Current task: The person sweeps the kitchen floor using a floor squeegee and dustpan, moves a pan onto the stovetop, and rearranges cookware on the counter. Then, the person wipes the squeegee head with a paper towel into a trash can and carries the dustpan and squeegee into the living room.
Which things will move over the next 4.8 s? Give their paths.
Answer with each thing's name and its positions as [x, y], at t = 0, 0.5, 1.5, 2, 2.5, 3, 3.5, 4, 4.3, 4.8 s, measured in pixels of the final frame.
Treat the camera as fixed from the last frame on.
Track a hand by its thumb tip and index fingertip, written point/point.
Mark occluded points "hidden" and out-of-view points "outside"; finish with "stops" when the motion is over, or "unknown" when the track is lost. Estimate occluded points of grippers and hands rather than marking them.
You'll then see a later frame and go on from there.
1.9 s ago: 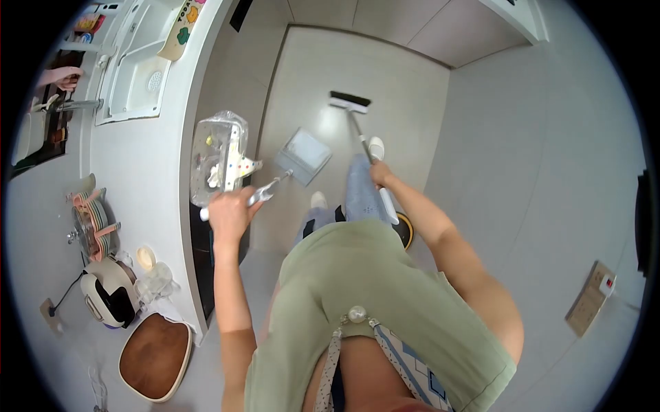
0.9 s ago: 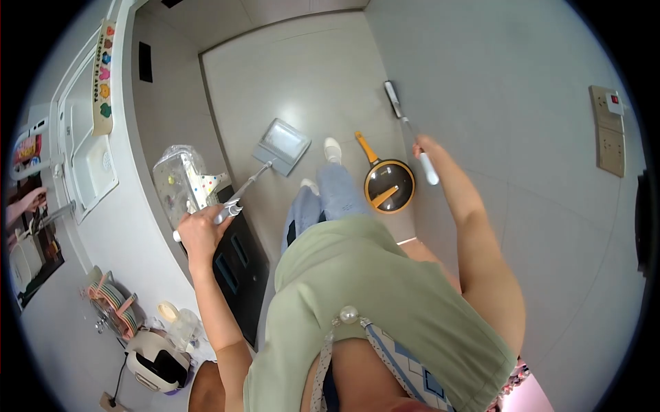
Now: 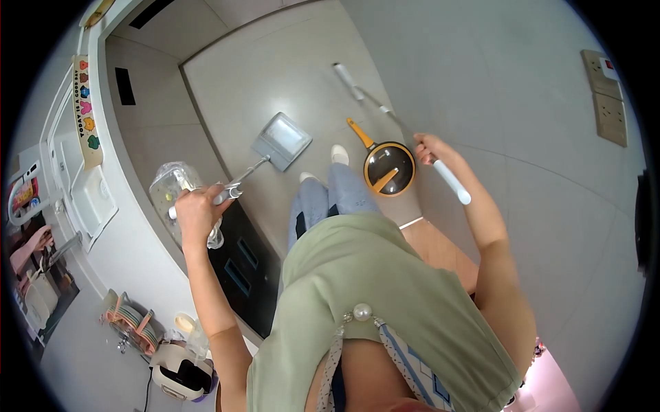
long-handled squeegee broom: [388, 112] [385, 126] [341, 114] [311, 123] [286, 152] [262, 224] [282, 268] [291, 302] [293, 288] [293, 288]
long-handled grey dustpan: [282, 143] [283, 146] [254, 179] [226, 218] [246, 267] [286, 319] [294, 334] [282, 223] stops
left hand: [229, 198]/[220, 190] [241, 188]/[232, 184] [231, 229]/[221, 227] [235, 255]/[225, 256] [257, 283]/[249, 284] [291, 343]/[285, 347] [302, 356]/[291, 359] [325, 350]/[311, 358] [316, 342]/[306, 348] [243, 220]/[229, 213]
right hand: [416, 135]/[417, 142] [395, 135]/[399, 133] [371, 125]/[377, 133] [334, 149]/[335, 149] [302, 150]/[305, 158] [256, 263]/[262, 269] [271, 307]/[275, 313] [275, 316]/[283, 317] [263, 261]/[273, 262] [304, 12]/[307, 8]

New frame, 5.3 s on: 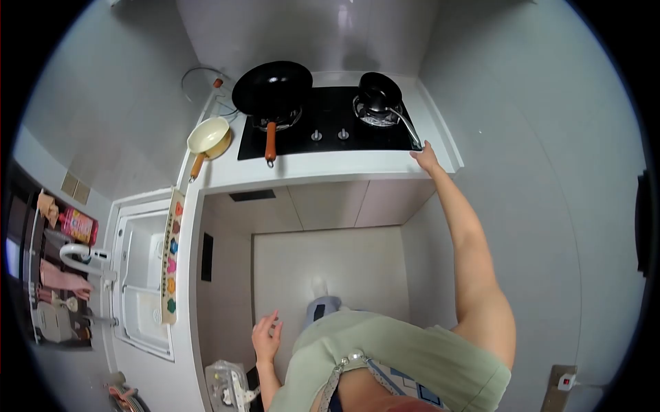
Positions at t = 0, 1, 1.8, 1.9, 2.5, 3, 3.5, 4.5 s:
small black pan with steel handle: [379, 92] [369, 96] outside outside outside outside outside outside
left hand: [281, 325]/[277, 313] [382, 171]/[375, 163] [271, 403]/[277, 397] outside outside outside outside outside
right hand: [410, 152]/[427, 140] [403, 138]/[410, 140] [322, 406]/[282, 406] outside outside outside outside [108, 404]/[110, 404]

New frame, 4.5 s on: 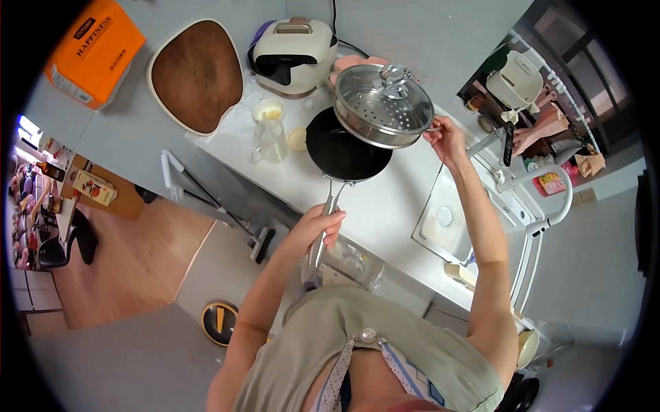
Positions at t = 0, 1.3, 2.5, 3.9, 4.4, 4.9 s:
small black pan with steel handle: [346, 147] [361, 174] [356, 171] [371, 76] [370, 78] [364, 84]
steel steamer with glass lid: [383, 105] [488, 127] [367, 135] [375, 50] [368, 55] [362, 60]
small cream-handled utensil: hidden hidden hidden [437, 106] [469, 165] [480, 186]
left hand: [343, 214]/[338, 221] [344, 234]/[338, 239] [356, 207]/[349, 213] [406, 87]/[403, 91] [422, 65]/[427, 71] [426, 66]/[429, 78]
right hand: [438, 117]/[436, 123] [532, 161]/[530, 168] [428, 141]/[419, 149] [439, 110]/[439, 105] [470, 169]/[472, 164] [478, 189]/[480, 184]

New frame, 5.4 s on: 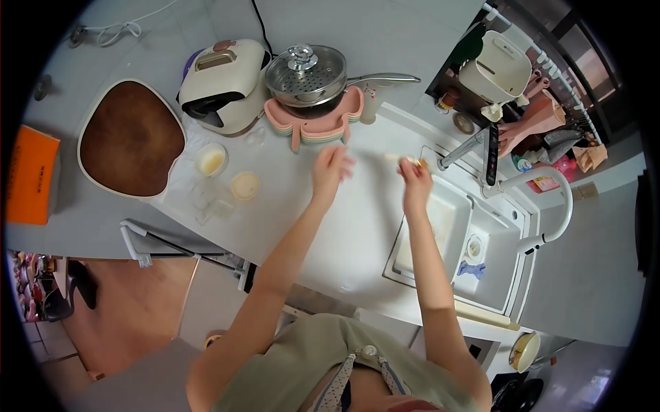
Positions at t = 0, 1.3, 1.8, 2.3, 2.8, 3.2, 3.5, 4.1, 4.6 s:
small cream-handled utensil: [407, 161] [343, 126] [342, 126] hidden hidden hidden hidden hidden hidden
left hand: [342, 149]/[346, 152] [250, 297]/[253, 295] [258, 297]/[258, 293] [263, 300]/[263, 295] [336, 333]/[340, 327] [392, 398]/[395, 393] outside outside outside
right hand: [405, 160]/[406, 161] [338, 122]/[344, 129] [338, 120]/[345, 129] [338, 153]/[355, 156] [408, 387]/[398, 387] outside outside [302, 398]/[303, 391] [283, 379]/[287, 373]

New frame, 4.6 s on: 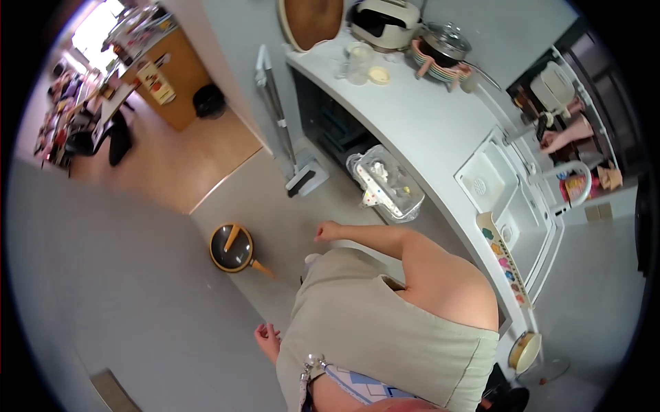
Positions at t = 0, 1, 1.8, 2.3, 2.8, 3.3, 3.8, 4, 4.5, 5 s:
yellow-handled wok with lid: [232, 247] [232, 247] [234, 248] [268, 248] [255, 287] [273, 400] outside outside stops
left hand: [269, 324]/[263, 324] [282, 342]/[280, 345] [271, 292]/[270, 294] [290, 251]/[294, 251] [295, 291]/[291, 283] [255, 401]/[249, 398] outside outside outside outside
right hand: [314, 241]/[320, 239] [290, 269]/[297, 262] [263, 268]/[264, 266] [297, 264]/[299, 262] [311, 293]/[307, 290] [268, 395]/[263, 392] outside outside outside outside

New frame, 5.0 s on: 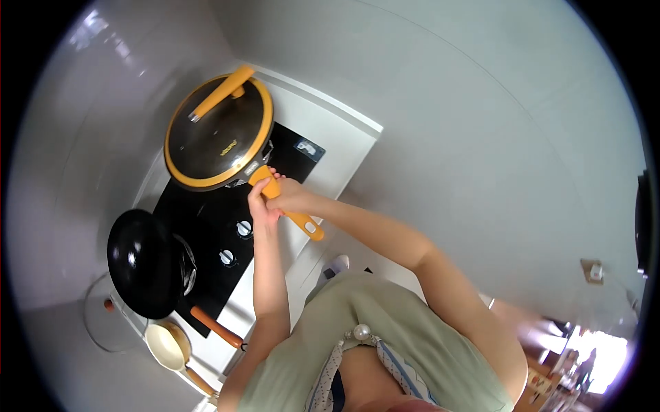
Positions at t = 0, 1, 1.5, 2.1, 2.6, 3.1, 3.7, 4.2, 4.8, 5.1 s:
long-handled squeegee broom: [463, 401] [463, 401] [463, 401] [459, 404] [461, 400] [445, 388] [467, 330] [458, 323] [507, 322] [490, 288]
long-handled grey dustpan: [431, 366] [431, 366] [431, 366] [431, 366] outside outside [504, 400] [513, 385] [518, 379] [516, 370]
yellow-handled wok with lid: [219, 131] hidden hidden [229, 207] [229, 207] [229, 207] [229, 207] [229, 207] hidden hidden
left hand: [268, 179]/[270, 170] [403, 235]/[407, 245] [526, 293]/[524, 295] outside outside outside [532, 397]/[530, 400] [544, 382]/[541, 387] stops
right hand: [272, 207]/[271, 198] [426, 342]/[419, 341] [442, 408]/[447, 401] outside outside [460, 408]/[461, 408] [491, 346]/[495, 344] [479, 341]/[477, 339] [527, 330]/[529, 329] [518, 303]/[515, 302]

